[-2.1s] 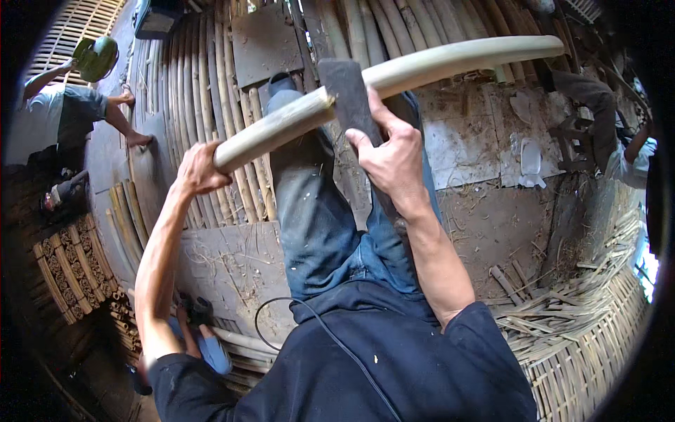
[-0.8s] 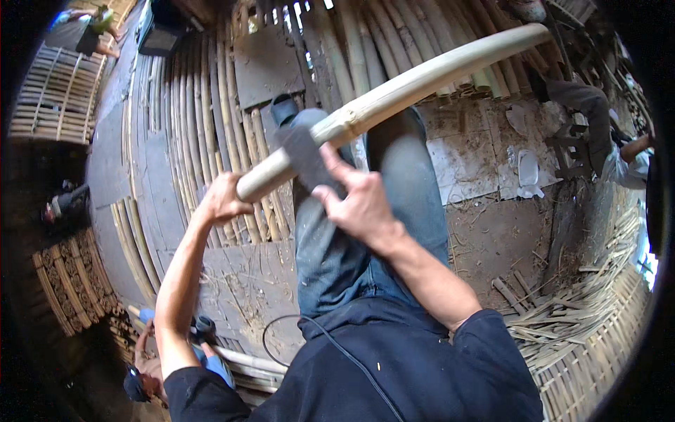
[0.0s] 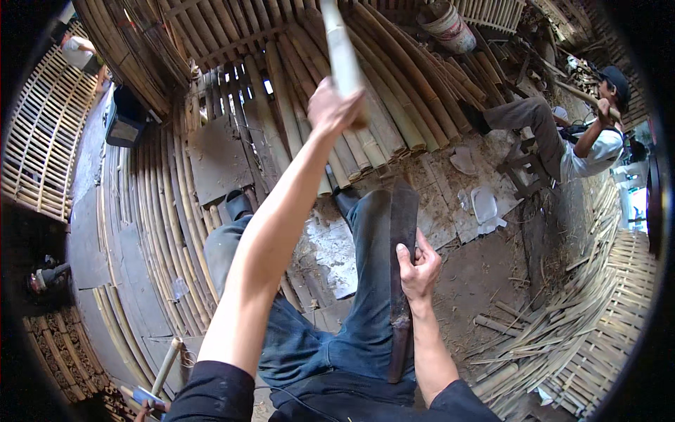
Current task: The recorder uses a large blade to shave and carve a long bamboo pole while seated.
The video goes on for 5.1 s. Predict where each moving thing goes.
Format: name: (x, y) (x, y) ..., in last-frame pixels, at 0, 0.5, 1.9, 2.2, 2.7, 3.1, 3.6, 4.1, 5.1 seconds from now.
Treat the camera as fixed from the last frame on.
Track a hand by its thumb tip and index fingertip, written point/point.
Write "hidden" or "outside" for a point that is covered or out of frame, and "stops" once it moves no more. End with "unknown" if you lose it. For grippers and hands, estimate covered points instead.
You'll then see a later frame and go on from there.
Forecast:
large dark machete blade: (402, 269) (424, 260) (403, 273) (321, 295) (317, 294) (316, 288) (267, 286) (232, 323) (302, 284)
pale yellow bamboo pole: (340, 47) (406, 96) stops
pale green bamboo pole: hidden hidden (229, 142) (287, 236) (322, 225) (330, 213) (320, 213) (309, 227) (298, 248)
left hand: (363, 98)/(337, 92) (341, 169)/(329, 162) (201, 256)/(200, 247) (226, 347)/(230, 323) (252, 341)/(231, 325) (245, 339)/(230, 319) (236, 337)/(229, 324) (245, 338)/(237, 312) (250, 341)/(234, 322)
right hand: (401, 245)/(409, 224) (424, 243)/(436, 229) (397, 250)/(407, 225) (302, 290)/(313, 242) (295, 289)/(299, 255) (298, 278)/(295, 237) (277, 293)/(267, 253) (250, 329)/(231, 296) (284, 283)/(280, 243)

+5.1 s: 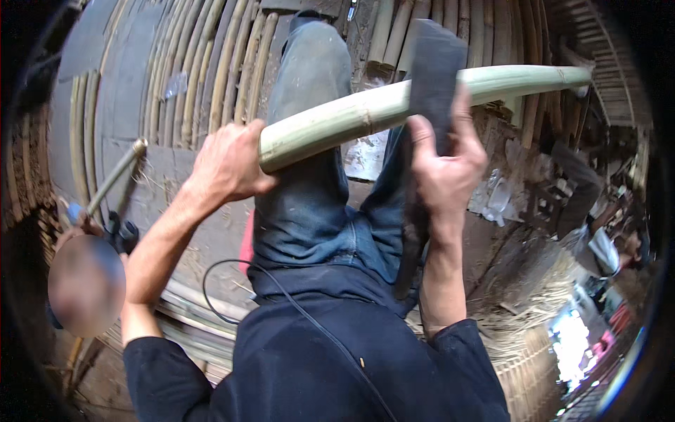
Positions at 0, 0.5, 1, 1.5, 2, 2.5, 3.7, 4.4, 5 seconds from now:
large dark machete blade: (426, 137) (385, 140) (408, 135) (405, 135) (378, 133) (355, 118) (360, 136) (380, 134) (389, 127)
pale green bamboo pole: (406, 97) (425, 93) (392, 100) (387, 101) (421, 82) (404, 77) (424, 56) (418, 67) (424, 76)
left hand: (263, 174)/(255, 139) (263, 179)/(253, 142) (263, 175)/(254, 141) (261, 170)/(253, 141) (253, 171)/(250, 150) (255, 162)/(256, 150) (245, 132)/(247, 88) (237, 115)/(239, 80) (246, 114)/(250, 78)
right hand: (401, 121)/(436, 77) (374, 128)/(415, 76) (389, 112)/(429, 66) (385, 114)/(422, 67) (368, 115)/(408, 60) (342, 119)/(379, 60) (346, 140)/(347, 126) (369, 131)/(365, 119) (373, 124)/(378, 113)

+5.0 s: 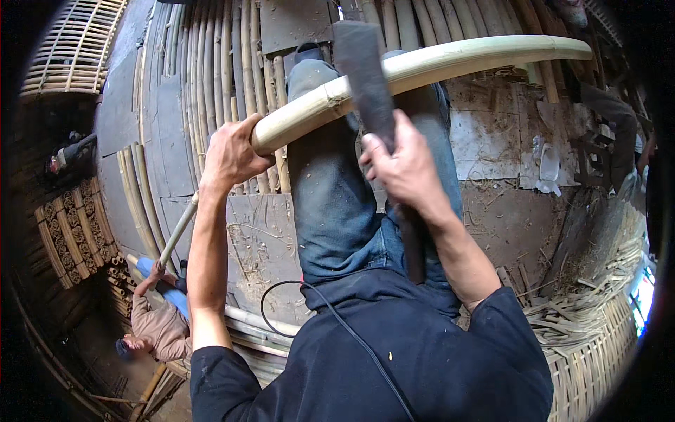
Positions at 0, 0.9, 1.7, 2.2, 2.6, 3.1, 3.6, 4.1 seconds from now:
large dark machete blade: (382, 132) (400, 133) (319, 144) (368, 133) (371, 123) (379, 118) (329, 148) (406, 107)
pale green bamboo pole: (406, 71) (431, 60) (407, 75) (406, 74) (411, 69) (411, 66) (398, 73) (418, 64)
left hand: (265, 157)/(259, 128) (265, 158)/(259, 133) (273, 162)/(266, 138) (282, 180)/(273, 155) (290, 181)/(278, 153) (287, 179)/(276, 155) (285, 179)/(274, 156) (277, 181)/(270, 157)
right hand: (364, 134)/(370, 122) (385, 136)/(387, 134) (327, 150)/(329, 84) (365, 147)/(372, 84) (369, 135)/(377, 92) (376, 131)/(378, 68) (346, 156)/(328, 99) (381, 123)/(391, 62)

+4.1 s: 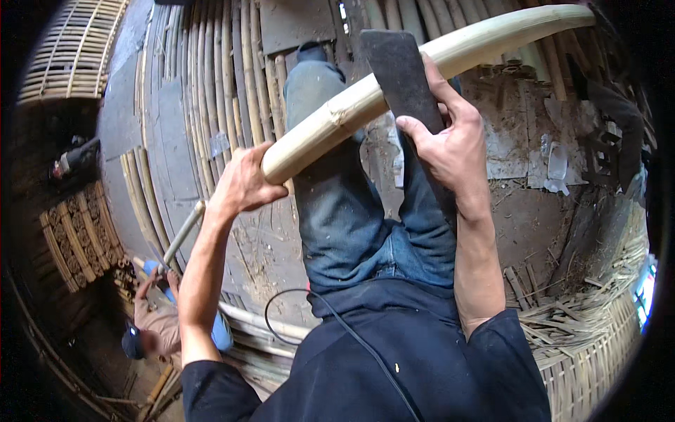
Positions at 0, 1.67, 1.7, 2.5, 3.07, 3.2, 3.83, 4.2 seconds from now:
large dark machete blade: (417, 111) (377, 119) (386, 116) (400, 126) (392, 119) (328, 167) (395, 118) (388, 121)
pale green bamboo pole: (427, 63) (414, 57) (414, 55) (417, 71) (417, 73) (414, 71) (420, 69) (418, 67)
left hand: (281, 189)/(274, 163) (276, 190)/(273, 168) (280, 189)/(275, 168) (271, 184)/(268, 150) (287, 191)/(282, 162) (289, 191)/(285, 158) (286, 187)/(281, 157) (285, 190)/(279, 157)
right hand: (390, 129)/(400, 62) (375, 137)/(379, 69) (371, 144)/(372, 78) (392, 142)/(403, 71) (389, 138)/(391, 66) (350, 177)/(330, 116) (386, 142)/(386, 71) (384, 146)/(382, 80)

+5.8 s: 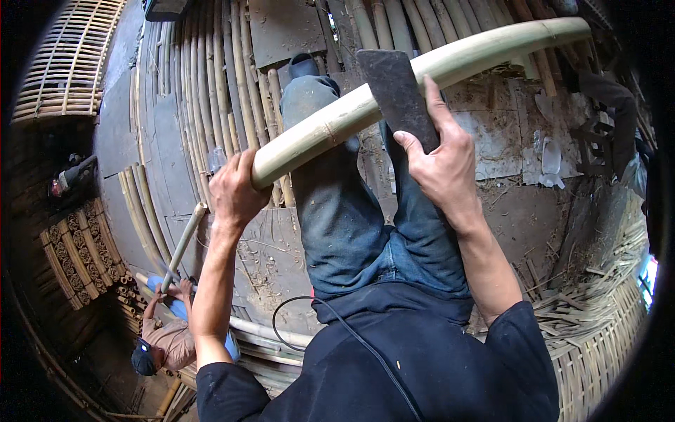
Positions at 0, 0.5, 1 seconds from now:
large dark machete blade: (411, 121) (344, 153) (371, 128)
pale green bamboo pole: (424, 71) (405, 79) (402, 75)
left hand: (265, 176)/(256, 150) (274, 191)/(265, 163) (271, 193)/(264, 168)
right hand: (403, 133)/(425, 75) (356, 168)/(347, 101) (369, 150)/(368, 84)

